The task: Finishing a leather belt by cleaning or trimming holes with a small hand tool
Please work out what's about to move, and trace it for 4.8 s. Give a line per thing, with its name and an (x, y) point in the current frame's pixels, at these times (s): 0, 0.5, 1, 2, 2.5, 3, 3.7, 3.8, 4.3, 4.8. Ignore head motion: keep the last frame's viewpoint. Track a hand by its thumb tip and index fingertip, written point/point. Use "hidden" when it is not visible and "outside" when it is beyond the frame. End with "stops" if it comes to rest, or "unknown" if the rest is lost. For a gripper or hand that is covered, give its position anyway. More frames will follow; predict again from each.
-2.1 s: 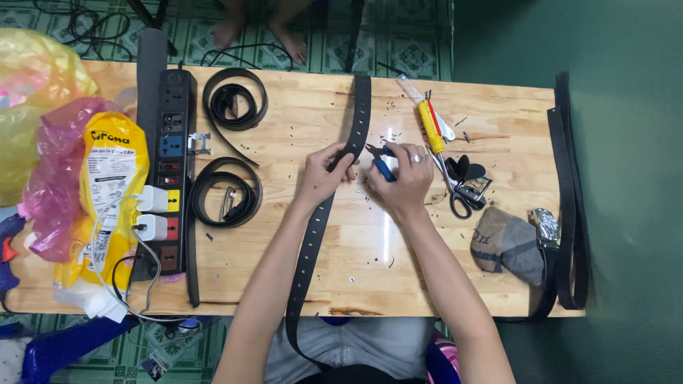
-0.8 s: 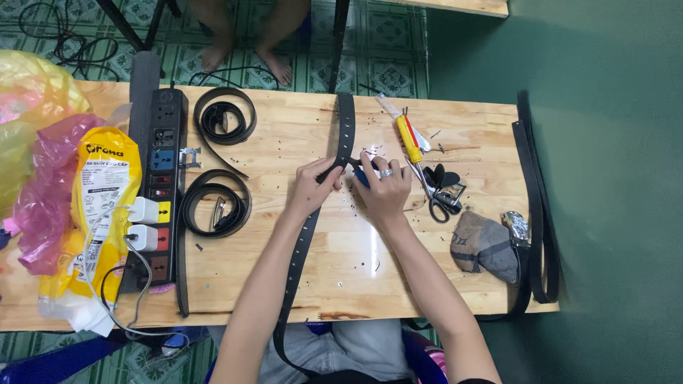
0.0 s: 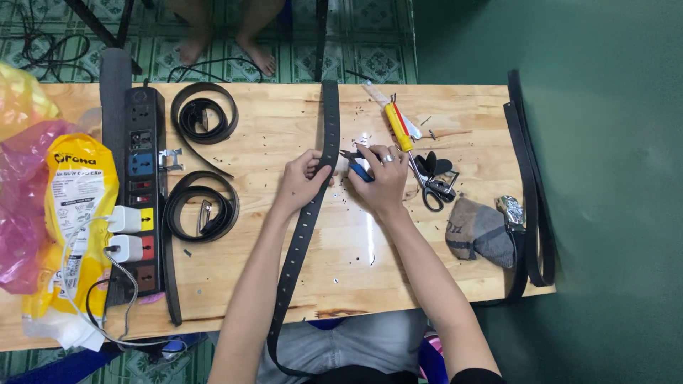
left hand: (332, 168)/(333, 161) (318, 160)/(320, 168) (321, 162)/(320, 171) (322, 163)/(329, 159) (329, 173)/(328, 164) (329, 173)/(327, 161) (330, 174)/(331, 167) stops
right hand: (352, 165)/(356, 147) (352, 164)/(356, 146) (350, 167)/(354, 146) (347, 166)/(353, 148) (343, 169)/(346, 153) (337, 172)/(344, 159) (338, 174)/(344, 158) (338, 175)/(345, 160) (339, 173)/(344, 157) (348, 166)/(351, 149)

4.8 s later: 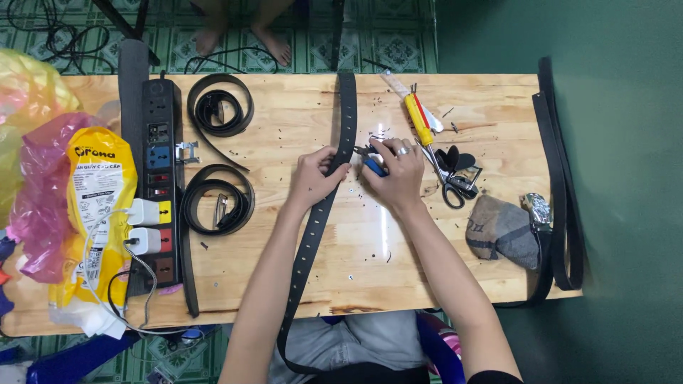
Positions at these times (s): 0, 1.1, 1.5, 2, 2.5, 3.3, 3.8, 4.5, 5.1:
black leather belt with punched holes: (336, 166) (338, 164) (340, 163) (336, 162) (335, 161) (328, 164) (324, 160) (329, 165) (332, 164)
left hand: (347, 168)/(346, 161) (346, 163)/(345, 147) (348, 165)/(346, 148) (340, 152)/(343, 149) (342, 157)/(342, 149) (351, 174)/(333, 144) (336, 152)/(330, 141) (350, 170)/(335, 142) (347, 169)/(338, 144)

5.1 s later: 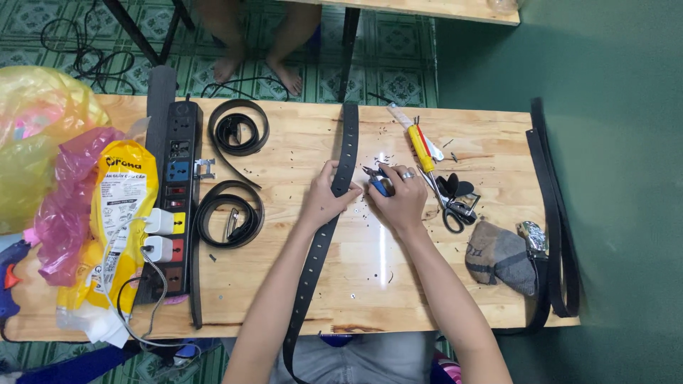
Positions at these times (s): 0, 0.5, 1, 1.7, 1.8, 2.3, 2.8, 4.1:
left hand: (354, 191)/(346, 168) (356, 193)/(349, 167) (349, 180)/(351, 172) (355, 185)/(357, 177) (354, 185)/(355, 179) (353, 184)/(354, 176) (352, 184)/(353, 178) (344, 173)/(343, 165)

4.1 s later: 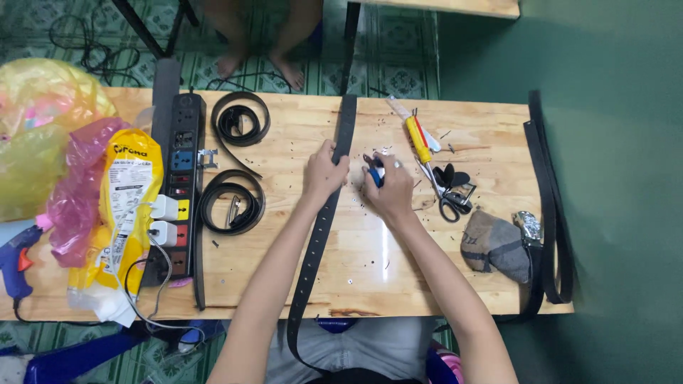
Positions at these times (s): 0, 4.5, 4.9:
blue-handled cutting pliers: (375, 172) hidden (387, 358)
left hand: (340, 164)/(340, 157) (347, 154)/(341, 144) (351, 153)/(344, 146)

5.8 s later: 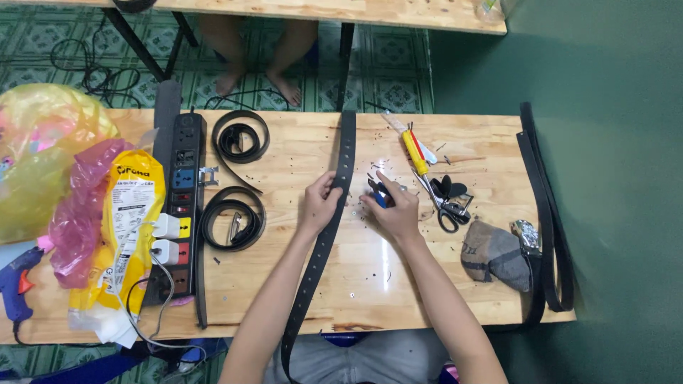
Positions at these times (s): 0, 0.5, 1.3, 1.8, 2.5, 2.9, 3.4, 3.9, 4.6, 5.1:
left hand: (339, 190)/(346, 178) (342, 193)/(348, 177) (344, 192)/(351, 184) (347, 187)/(345, 199) (343, 198)/(347, 198) (350, 193)/(354, 192) stops
right hand: (362, 198)/(377, 176) (360, 196)/(366, 178) (359, 200)/(365, 186) (359, 198)/(366, 185) (364, 200)/(363, 177) (364, 196)/(366, 183) (362, 196)/(364, 183) (365, 194)/(369, 183) (361, 196)/(363, 186) (366, 193)/(370, 182)

